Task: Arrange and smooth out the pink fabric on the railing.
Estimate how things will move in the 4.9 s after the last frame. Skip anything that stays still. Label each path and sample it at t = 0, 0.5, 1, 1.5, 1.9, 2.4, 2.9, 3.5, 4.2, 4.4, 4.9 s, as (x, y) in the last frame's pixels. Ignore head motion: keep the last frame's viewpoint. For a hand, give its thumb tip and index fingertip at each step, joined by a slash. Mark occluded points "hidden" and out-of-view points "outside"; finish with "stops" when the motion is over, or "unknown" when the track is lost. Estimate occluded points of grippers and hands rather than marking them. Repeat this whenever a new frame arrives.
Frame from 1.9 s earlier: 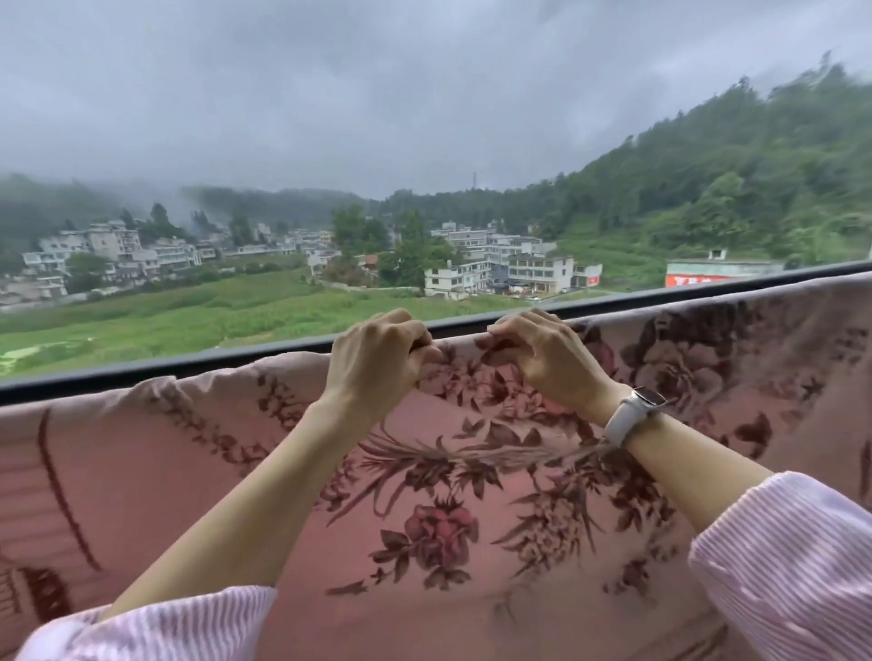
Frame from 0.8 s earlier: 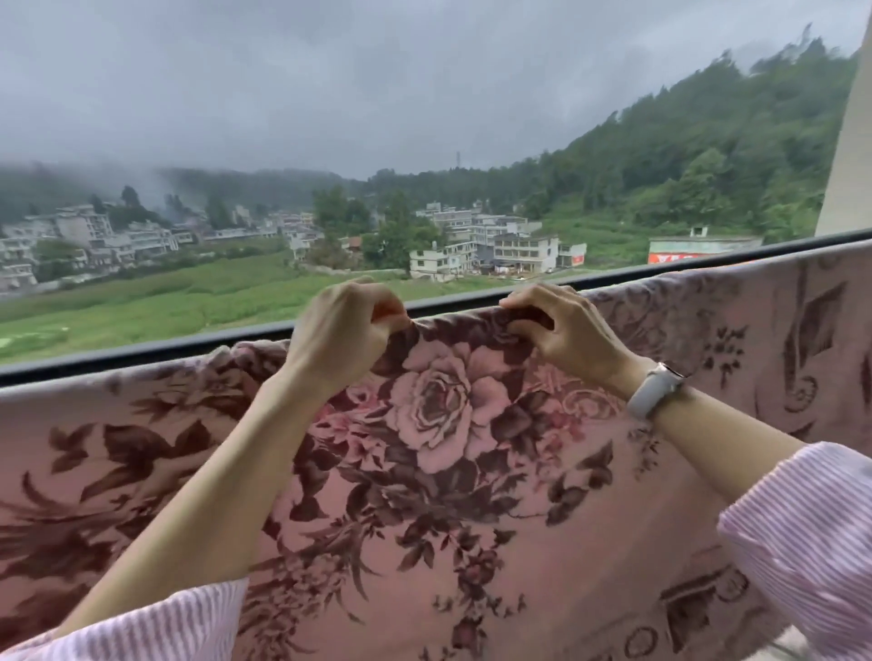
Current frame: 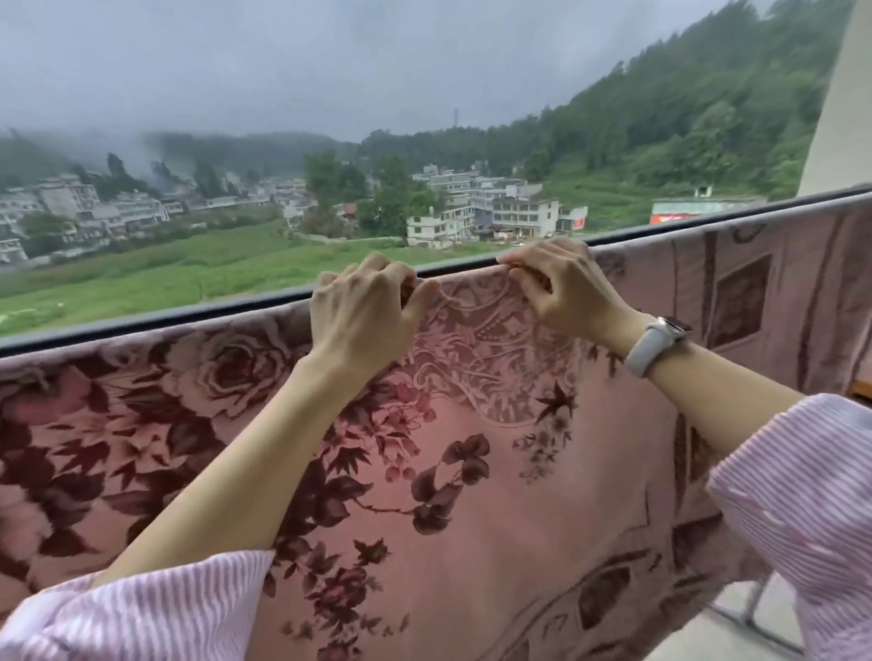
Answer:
pink floral fabric sheet: (443, 463) (566, 367) (662, 355) (743, 328) (807, 308) (871, 274) outside outside outside outside outside
left hand: (436, 275)/(411, 272) (529, 217)/(520, 220) (694, 225)/(669, 231) (786, 203)/(749, 212) (869, 191)/(834, 199) outside outside outside outside outside outside
right hand: (510, 270)/(502, 262) (590, 216)/(586, 225) (732, 230)/(717, 224) (798, 197)/(786, 198) outside outside outside outside outside outside outside

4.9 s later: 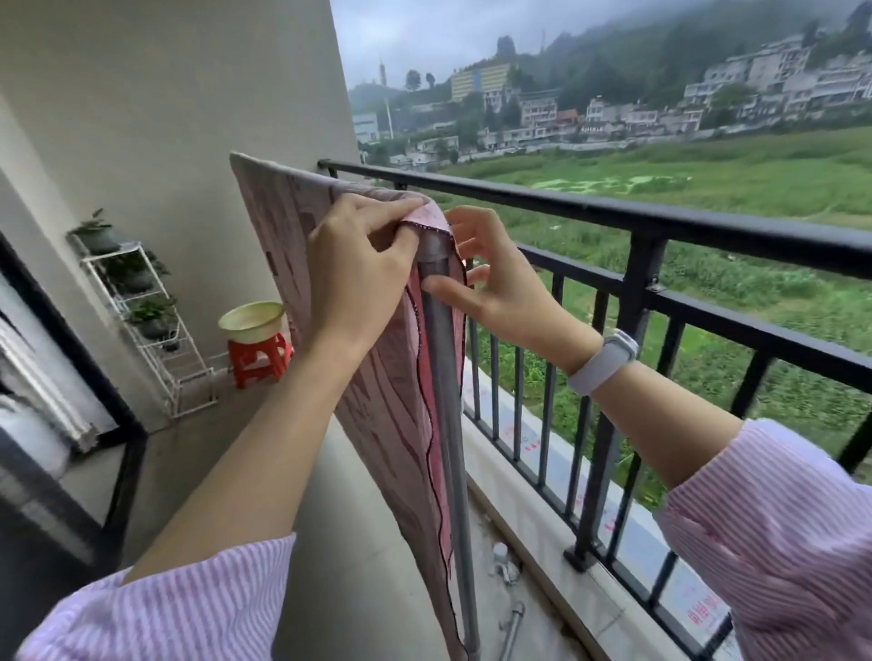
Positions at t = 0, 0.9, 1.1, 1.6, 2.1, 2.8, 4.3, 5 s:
pink floral fabric sheet: (300, 293) (340, 285) (344, 297) (334, 305) (300, 298) (243, 308) (260, 313) (263, 248)
left hand: (409, 211)/(416, 186) (464, 195)/(465, 194) (462, 281)/(441, 255) (439, 330)/(424, 353) (398, 240)/(406, 196) (397, 248)/(421, 206) (342, 228)/(359, 178) (280, 183)/(290, 162)
right hand: (425, 279)/(438, 227) (582, 233)/(568, 234) (503, 324)/(508, 305) (547, 324)/(544, 333) (435, 324)/(428, 242) (452, 333)/(463, 252) (354, 219)/(382, 174) (303, 195)/(310, 193)

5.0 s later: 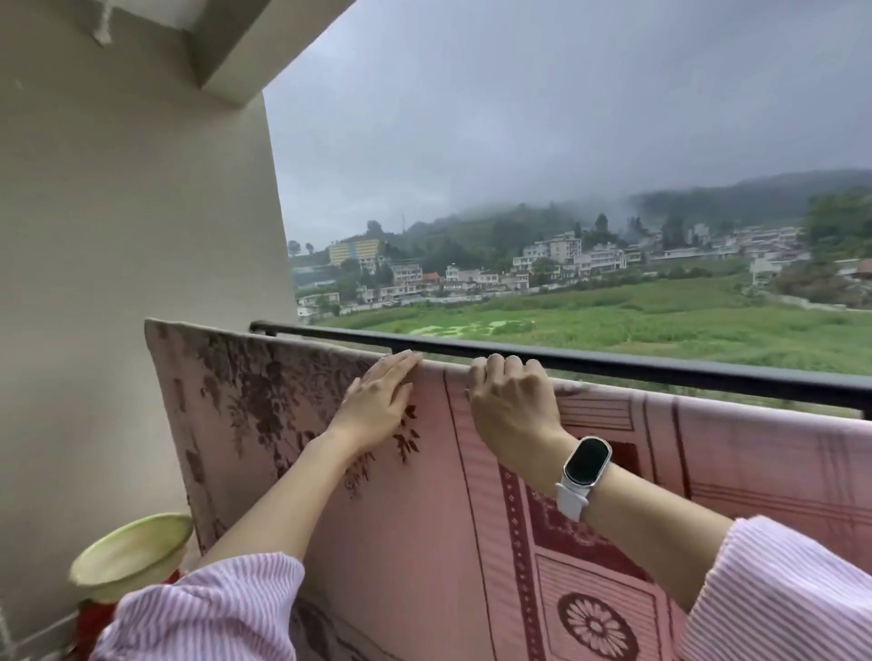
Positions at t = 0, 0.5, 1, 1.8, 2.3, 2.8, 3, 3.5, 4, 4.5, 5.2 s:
pink floral fabric sheet: (395, 504) (330, 467) (307, 435) (238, 404) (233, 400) (230, 402) (230, 400) (227, 395) (217, 400) stops
left hand: (408, 382)/(420, 349) (308, 350)/(322, 339) (251, 344)/(258, 332) (173, 329)/(187, 320) (155, 330)/(161, 318) (148, 330)/(146, 324) (147, 329)/(151, 332) (141, 323)/(144, 324) (143, 348)/(151, 347) (152, 363)/(158, 359) (145, 331)/(149, 317)
right hand: (490, 405)/(497, 399) (331, 364)/(342, 368) (265, 350)/(273, 349) (186, 331)/(198, 326) (169, 342)/(175, 325) (157, 332)/(163, 317) (156, 332)/(159, 318) (151, 327)/(153, 321) (147, 324)/(150, 320) (147, 332)/(148, 323) (156, 332)/(161, 320)

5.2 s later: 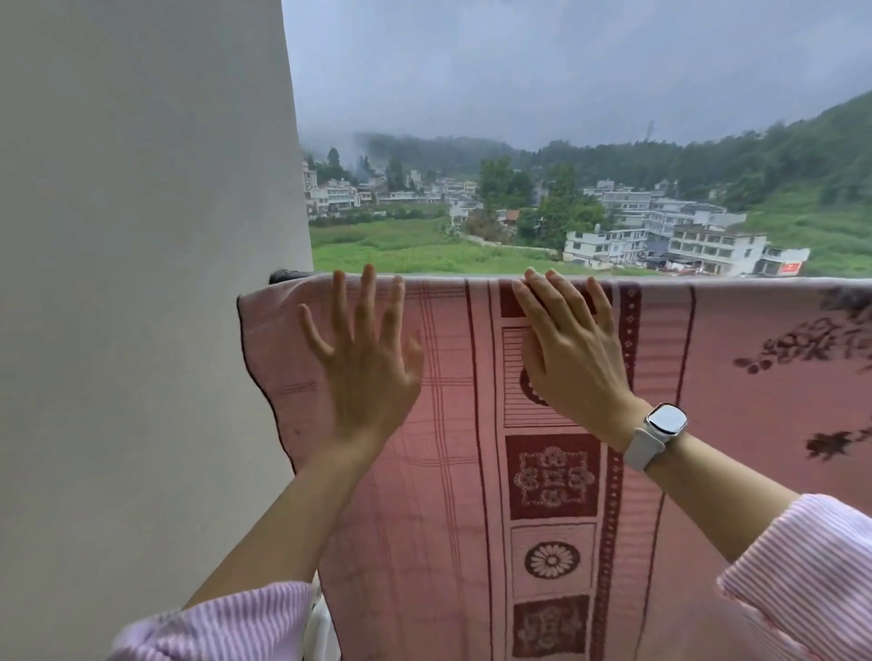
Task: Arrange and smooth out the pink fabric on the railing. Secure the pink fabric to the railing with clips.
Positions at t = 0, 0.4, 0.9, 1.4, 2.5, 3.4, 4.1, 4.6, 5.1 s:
pink floral fabric sheet: (572, 477) (681, 468) outside outside outside outside outside outside outside
left hand: (410, 331)/(393, 276) (735, 347)/(727, 293) outside outside outside outside outside outside outside
right hand: (527, 327)/(519, 283) (845, 357)/(830, 302) outside outside outside outside outside outside outside

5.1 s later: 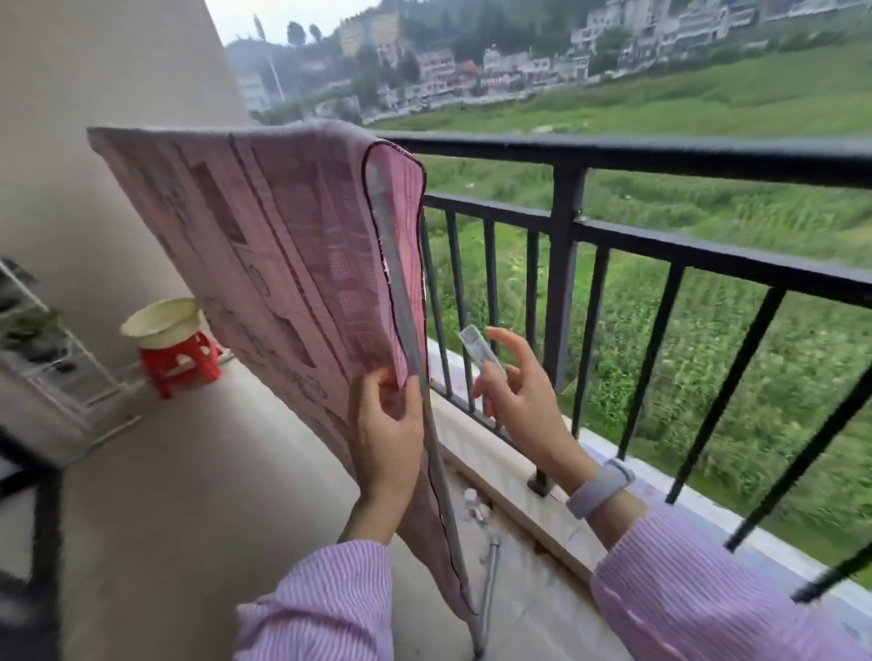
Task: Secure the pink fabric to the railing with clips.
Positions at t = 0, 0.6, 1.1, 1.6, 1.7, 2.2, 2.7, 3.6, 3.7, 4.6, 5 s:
pink floral fabric sheet: (293, 293) (294, 288) (317, 300) (299, 275) (281, 258) (298, 287) (301, 309) (308, 312) (309, 313) (296, 308) (320, 308)
white plastic clip: (480, 350) (459, 327) (512, 331) (500, 315) (508, 312) (512, 364) (494, 400) (496, 414) (499, 403) (463, 394) (460, 394)
left hand: (414, 377)/(402, 372) (398, 378)/(402, 380) (428, 395)/(430, 393) (387, 281)/(394, 310) (357, 260)/(360, 272) (406, 308)/(402, 316) (438, 335)/(436, 385) (451, 344)/(444, 370) (452, 345)/(443, 371) (453, 349)/(441, 388) (490, 487)/(481, 465)
right hand: (482, 363)/(480, 334) (427, 341)/(437, 357) (474, 340)/(488, 361) (471, 327)/(483, 339) (482, 323)/(495, 336) (485, 373)/(498, 389) (458, 404)/(459, 404) (485, 433)/(507, 416) (486, 420)/(507, 409) (464, 397)/(476, 391) (544, 497)/(556, 456)

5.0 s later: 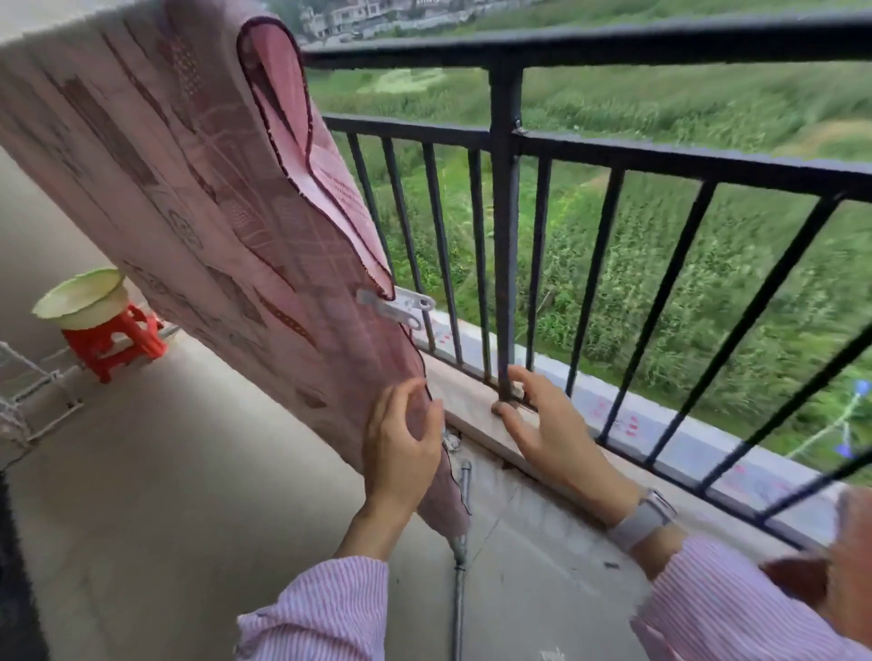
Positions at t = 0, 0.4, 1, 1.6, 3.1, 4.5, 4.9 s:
pink floral fabric sheet: (225, 232) (225, 232) (225, 232) (225, 232) (356, 342) (361, 344) (356, 338)
white plastic clip: hidden outside outside outside (438, 405) (466, 445) (462, 460)
left hand: (438, 400)/(430, 382) outside/(694, 639) outside outside (405, 458)/(409, 472) (409, 416)/(419, 439) (421, 427)/(425, 442)
right hand: (494, 404)/(504, 365) outside outside outside/(684, 648) (424, 416)/(430, 418) (447, 460)/(457, 467) (445, 471)/(454, 478)

